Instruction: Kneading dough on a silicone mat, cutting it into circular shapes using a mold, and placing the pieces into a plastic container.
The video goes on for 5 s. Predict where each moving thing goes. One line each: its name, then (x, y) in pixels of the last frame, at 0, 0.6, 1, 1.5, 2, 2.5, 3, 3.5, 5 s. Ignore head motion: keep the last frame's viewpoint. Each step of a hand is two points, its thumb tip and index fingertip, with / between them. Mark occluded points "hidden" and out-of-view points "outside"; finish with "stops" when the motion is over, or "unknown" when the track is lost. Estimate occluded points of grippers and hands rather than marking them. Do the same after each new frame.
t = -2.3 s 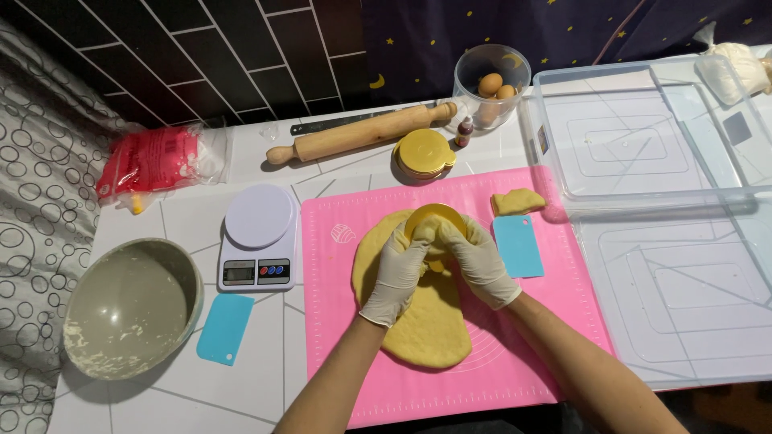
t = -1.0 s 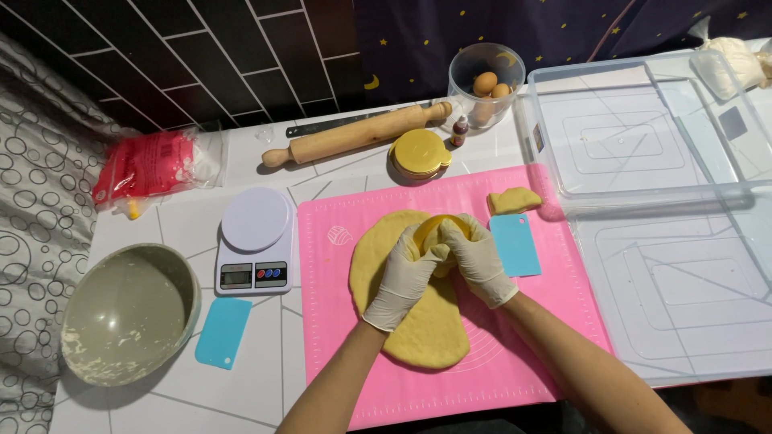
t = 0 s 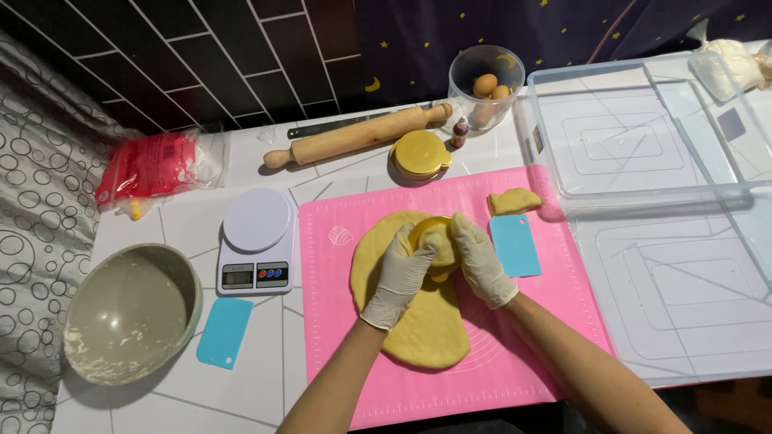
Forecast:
round gold mold base with tab: (435, 236) (430, 232) (426, 230) (429, 231) (431, 232) (422, 231) (431, 225) (436, 227) (426, 224)
left hand: (445, 232)/(432, 227) (422, 224)/(421, 218) (424, 222)/(416, 215) (430, 227)/(419, 221) (433, 227)/(419, 218) (426, 226)/(413, 217) (422, 226)/(418, 213) (447, 231)/(430, 217) (425, 222)/(417, 210)
right hand: (449, 221)/(445, 225) (427, 231)/(431, 215) (422, 233)/(432, 213) (419, 239)/(431, 219) (436, 223)/(443, 202) (456, 224)/(432, 205) (429, 232)/(444, 200) (434, 230)/(447, 205) (444, 229)/(437, 200)

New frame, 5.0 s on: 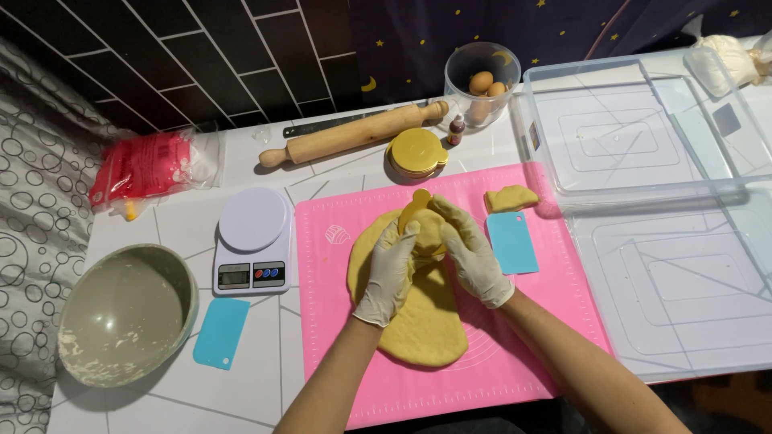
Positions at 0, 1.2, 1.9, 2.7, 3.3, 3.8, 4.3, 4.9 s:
round gold mold base with tab: (423, 222) (432, 224) (429, 236) (434, 226) (439, 224) (432, 224) (429, 227) (435, 228)
left hand: (423, 220)/(414, 208) (443, 231)/(428, 211) (427, 223)/(420, 216) (407, 219)/(416, 224) (436, 225)/(434, 211) (445, 231)/(430, 213) (433, 228)/(423, 216) (451, 240)/(435, 220)
right hand: (442, 227)/(434, 198) (438, 220)/(445, 194) (450, 204)/(437, 200) (426, 225)/(438, 205) (432, 219)/(439, 208) (435, 218)/(437, 212) stops

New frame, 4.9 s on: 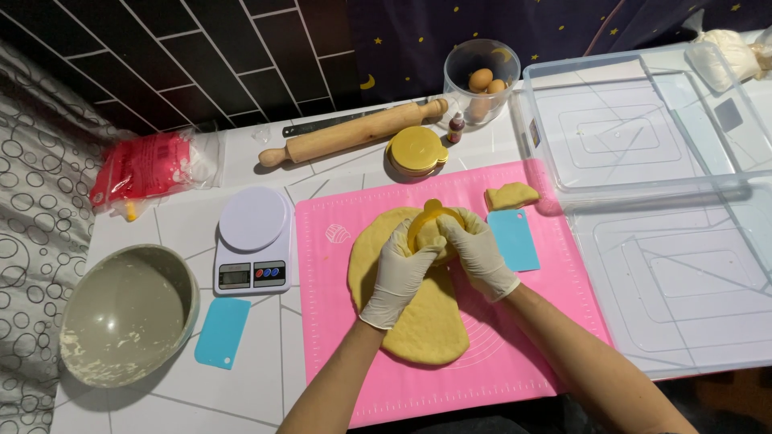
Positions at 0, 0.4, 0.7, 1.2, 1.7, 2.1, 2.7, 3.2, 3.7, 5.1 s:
left hand: (449, 238)/(433, 218) (433, 231)/(424, 225) (449, 236)/(435, 221) (445, 235)/(429, 218) (423, 225)/(416, 217) (410, 221)/(408, 213) (436, 230)/(411, 205) (431, 224)/(408, 201) (439, 230)/(423, 204) (437, 241)/(413, 207)

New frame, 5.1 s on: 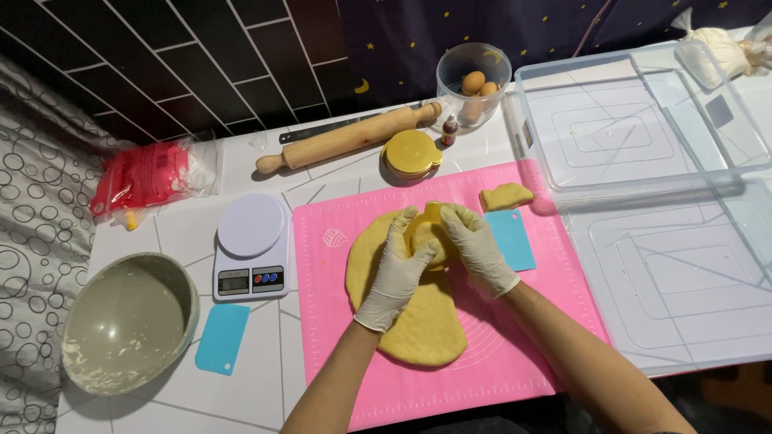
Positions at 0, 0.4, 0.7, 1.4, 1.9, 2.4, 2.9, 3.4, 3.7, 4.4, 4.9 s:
round gold mold base with tab: (429, 230) (429, 230) (424, 231) (422, 228) (416, 224) (412, 242) (416, 227) (439, 208) (518, 129) (553, 93) (549, 97)
round dough piece: (431, 239) (431, 237) (422, 233) (421, 226) (415, 221) (411, 240) (415, 224) (440, 208) (518, 130) (550, 90) (547, 93)
left hand: (432, 243)/(408, 210) (437, 234)/(421, 209) (419, 224)/(412, 208) (409, 222)/(407, 203) (404, 219)/(396, 197) (385, 214)/(394, 199) (387, 214)/(390, 206) (387, 215)/(400, 212) (401, 221)/(407, 218) (407, 224)/(407, 219) (402, 222)/(406, 210)
right hand: (430, 211)/(429, 206) (433, 207)/(432, 205) (434, 207)/(433, 208) (441, 207)/(437, 196) (437, 209)/(434, 204) (421, 228)/(417, 225) (427, 232)/(430, 228) (459, 196)/(460, 202) (537, 130)/(537, 132) (565, 86)/(568, 85) (564, 101)/(570, 88)

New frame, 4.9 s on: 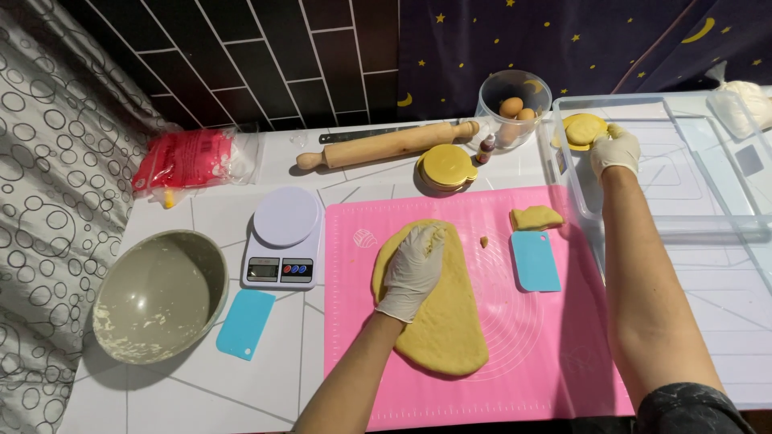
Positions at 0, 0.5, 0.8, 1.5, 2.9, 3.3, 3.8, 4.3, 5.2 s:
irregular dough strip: (536, 218) (536, 218) (536, 218) (536, 218) (528, 214) (531, 216) (479, 243) (466, 236) (468, 241)
left hand: (438, 234)/(441, 223) (442, 236)/(443, 231) (442, 235)/(444, 232) (444, 231)/(445, 228) (455, 238)/(453, 230) (458, 240)/(456, 233) (486, 264)/(466, 228) (468, 240)/(459, 227) (467, 237)/(459, 226)
right hand: (599, 137)/(605, 125) (589, 143)/(596, 130) (591, 147)/(597, 130) (588, 156)/(593, 142) (508, 217)/(539, 192) (506, 214)/(514, 191) (486, 231)/(498, 199) (468, 238)/(469, 213) (465, 244)/(468, 216)

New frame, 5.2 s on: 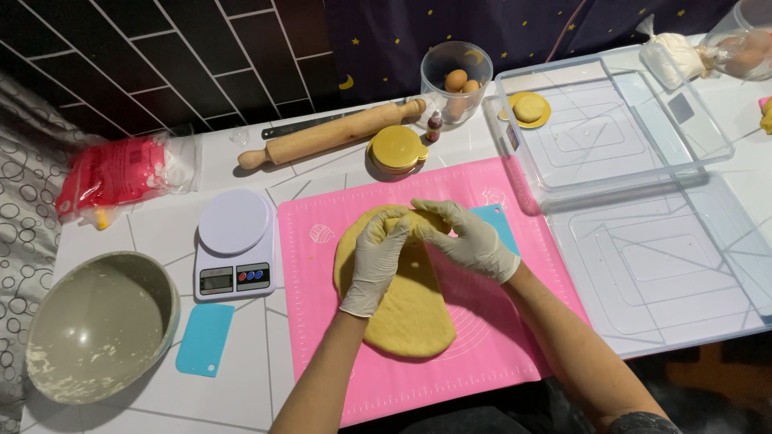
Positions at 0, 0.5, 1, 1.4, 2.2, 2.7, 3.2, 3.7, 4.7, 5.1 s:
irregular dough strip: (419, 224) (427, 218) (437, 207) (445, 205) (446, 204) (452, 199) (450, 210) (458, 205) (441, 217) (441, 217)
blue plastic dough scraper: (496, 223) (496, 223) (496, 223) (496, 223) (496, 223) (496, 223) (496, 223) (509, 233) (454, 207) (461, 211)
left hand: (417, 221)/(410, 210) (415, 221)/(405, 207) (418, 224)/(409, 207) (428, 231)/(423, 206) (447, 226)/(433, 198) (435, 224)/(430, 197) (445, 219)/(440, 198) (440, 220)/(437, 197) (397, 214)/(382, 198) (256, 294)/(242, 275)
right hand: (416, 227)/(416, 199) (429, 216)/(432, 193) (447, 198)/(448, 183) (448, 197)/(452, 182) (451, 192)/(454, 173) (460, 184)/(467, 161) (448, 200)/(454, 187) (470, 240)/(511, 218) (455, 190)/(473, 180) (455, 191)/(473, 180)

